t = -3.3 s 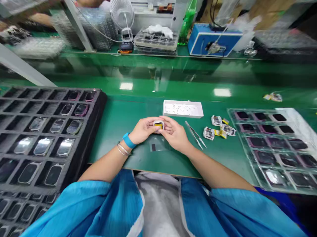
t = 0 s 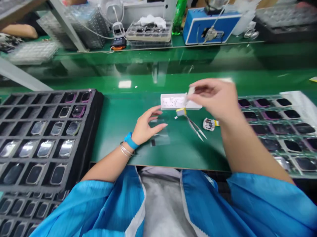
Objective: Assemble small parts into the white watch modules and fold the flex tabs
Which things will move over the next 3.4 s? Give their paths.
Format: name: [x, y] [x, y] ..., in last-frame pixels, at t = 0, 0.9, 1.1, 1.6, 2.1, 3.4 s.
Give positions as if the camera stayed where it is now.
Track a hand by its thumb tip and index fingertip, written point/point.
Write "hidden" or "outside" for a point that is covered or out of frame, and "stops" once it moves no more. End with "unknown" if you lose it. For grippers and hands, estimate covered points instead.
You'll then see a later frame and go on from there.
white watch module with yellow tab: [189, 95] [154, 120] [154, 120] [155, 119] [153, 117] [160, 125]
left hand: [167, 125]/[162, 107] [159, 128]/[160, 111] [159, 128]/[159, 110] [159, 126]/[158, 110] [155, 119]/[156, 105] [161, 125]/[163, 113]
right hand: [185, 97]/[190, 86] [160, 123]/[160, 123] [160, 122]/[161, 123] [160, 122]/[161, 122] [187, 98]/[187, 98] [161, 117]/[162, 119]

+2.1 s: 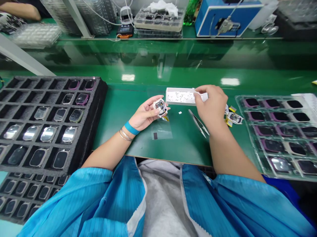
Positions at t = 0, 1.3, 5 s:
white watch module with yellow tab: [160, 107] [166, 116] [172, 114]
left hand: [161, 111]/[162, 98] [166, 117]/[168, 106] [172, 116]/[167, 106]
right hand: [194, 93]/[194, 93] [167, 110]/[167, 112] [169, 109]/[167, 101]

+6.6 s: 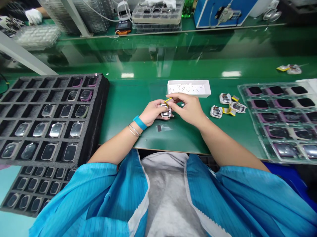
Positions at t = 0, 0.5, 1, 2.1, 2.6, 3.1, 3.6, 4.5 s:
white watch module with yellow tab: [166, 110] [155, 105] [158, 106] [161, 110] [161, 110] [161, 110] [163, 109] [163, 103]
small black adhesive pad: [159, 128] [159, 128] [160, 128] [163, 106] hidden hidden hidden hidden
left hand: [171, 110]/[168, 106] [159, 103]/[159, 100] [160, 104]/[159, 101] [165, 107]/[163, 104] [164, 107]/[163, 104] [165, 107]/[163, 104] [166, 112]/[166, 104] [168, 105]/[167, 98]
right hand: [169, 103]/[164, 98] [166, 119]/[165, 120] [162, 127]/[160, 127] [162, 109]/[168, 106] [162, 109]/[168, 105] [163, 108]/[167, 101] [167, 101]/[166, 102] [162, 108]/[161, 98]

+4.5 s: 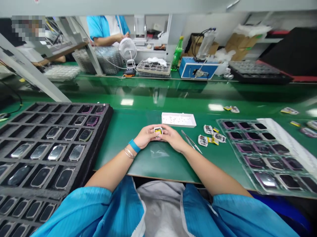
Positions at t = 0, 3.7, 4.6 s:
white watch module with yellow tab: [234, 109] [216, 107] [156, 126]
left hand: [162, 133]/[162, 127] [135, 131]/[134, 119] [158, 124]/[161, 122]
right hand: [157, 135]/[157, 126] [206, 105]/[212, 106] [160, 132]/[160, 133]

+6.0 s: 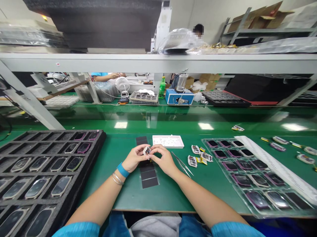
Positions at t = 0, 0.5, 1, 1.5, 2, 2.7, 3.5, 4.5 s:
left hand: [150, 157]/[149, 146] [150, 156]/[149, 146] [149, 154]/[148, 144] [148, 153]/[147, 145] [149, 156]/[148, 147] [152, 157]/[149, 147] [148, 156]/[150, 148] [146, 150]/[146, 148]
right hand: [148, 155]/[150, 155] [148, 155]/[150, 156] [154, 150]/[154, 153] [167, 139]/[165, 139] [154, 152]/[153, 153] [153, 153]/[152, 155] [156, 154]/[155, 152] [153, 154]/[151, 153]

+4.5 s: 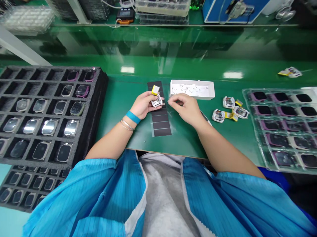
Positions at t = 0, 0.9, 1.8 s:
right hand: [168, 103]/[166, 103] [165, 109]/[165, 111] [172, 101]/[174, 103]

